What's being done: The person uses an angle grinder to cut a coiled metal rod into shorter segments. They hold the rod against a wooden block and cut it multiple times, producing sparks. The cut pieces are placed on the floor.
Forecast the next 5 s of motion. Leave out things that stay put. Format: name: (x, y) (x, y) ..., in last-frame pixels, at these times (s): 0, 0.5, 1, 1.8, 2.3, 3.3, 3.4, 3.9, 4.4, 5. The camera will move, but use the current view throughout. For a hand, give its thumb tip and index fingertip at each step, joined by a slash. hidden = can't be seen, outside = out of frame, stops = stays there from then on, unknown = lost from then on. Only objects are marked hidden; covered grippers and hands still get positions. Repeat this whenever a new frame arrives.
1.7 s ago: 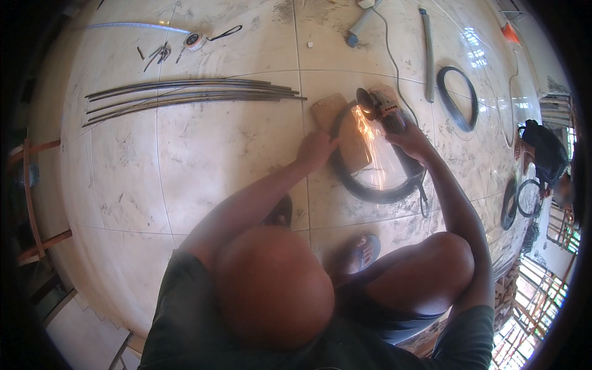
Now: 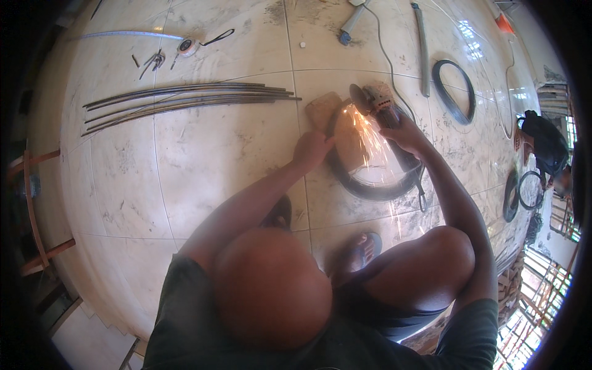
angle grinder: (388, 117) (388, 118) (390, 119) (415, 126) (439, 123) (439, 124) (428, 129) (392, 129) stops
left hand: (336, 138)/(322, 151) (335, 138)/(321, 152) (335, 137)/(322, 151) (340, 158)/(325, 172) (332, 166)/(325, 169) (345, 149)/(323, 154) (345, 150)/(321, 154) (337, 145)/(323, 160) (342, 148)/(327, 162) (342, 149)/(328, 162)
right hand: (382, 132)/(389, 120) (382, 133)/(390, 122) (383, 134)/(391, 124) (409, 140)/(410, 133) (436, 135)/(433, 131) (434, 134)/(432, 128) (420, 140)/(420, 131) (386, 142)/(392, 131) (387, 144)/(394, 131) (384, 141)/(390, 124)

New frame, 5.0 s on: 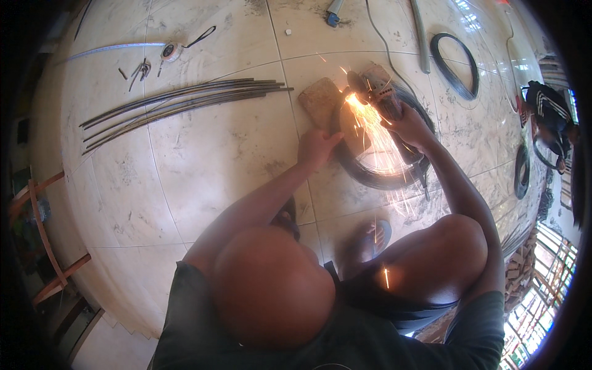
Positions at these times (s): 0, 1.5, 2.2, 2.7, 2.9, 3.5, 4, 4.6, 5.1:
angle grinder: (389, 106) (474, 102) (503, 118) (500, 114) (497, 110) (478, 110) (458, 105) (429, 105) (398, 101)
coil of dark metal wire: (382, 135) (381, 135) (358, 120) (331, 135) (355, 125) (380, 124) (380, 123) (365, 129) (367, 134)
left hand: (343, 136)/(329, 150) (340, 131)/(323, 133) (293, 77)/(290, 112) (394, 83)/(394, 95) (396, 79)/(389, 89) (356, 97)/(315, 93) (364, 122)/(324, 105) (327, 117)/(328, 127) (323, 117)/(325, 131)
right hand: (385, 123)/(391, 105) (470, 113)/(466, 106) (499, 120)/(495, 118) (498, 114)/(491, 114) (494, 108)/(486, 108) (474, 112)/(469, 108) (450, 109)/(446, 101) (424, 116)/(423, 104) (396, 116)/(400, 95)

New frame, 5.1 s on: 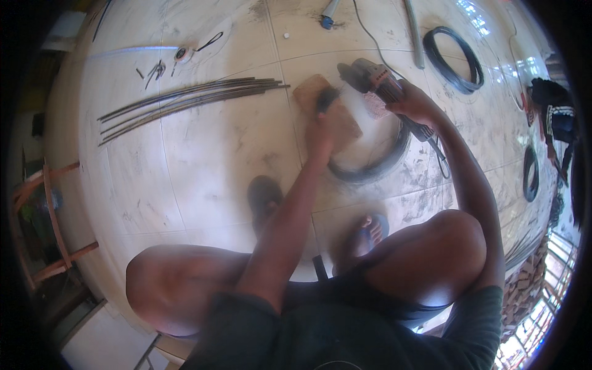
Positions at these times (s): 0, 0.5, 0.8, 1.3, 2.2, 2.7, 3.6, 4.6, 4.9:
angle grinder: (390, 93) (388, 91) (387, 92) (387, 92) (386, 93) (386, 92) (393, 89) (494, 116) (491, 122)
coil of dark metal wire: (364, 129) (364, 129) (363, 129) (363, 129) (363, 128) (365, 129) (363, 127) (369, 62) outside
left hand: (320, 113)/(324, 127) (324, 112)/(329, 125) (323, 112)/(328, 126) (324, 113)/(329, 125) (324, 113)/(327, 125) (323, 113)/(328, 124) (321, 114)/(323, 129) (301, 19)/(302, 49) outside
right hand: (388, 107)/(393, 89) (389, 108)/(393, 90) (389, 108)/(393, 90) (388, 109)/(392, 89) (387, 108)/(391, 92) (386, 109)/(391, 90) (392, 104)/(396, 87) (486, 117)/(506, 116) (482, 120)/(500, 121)

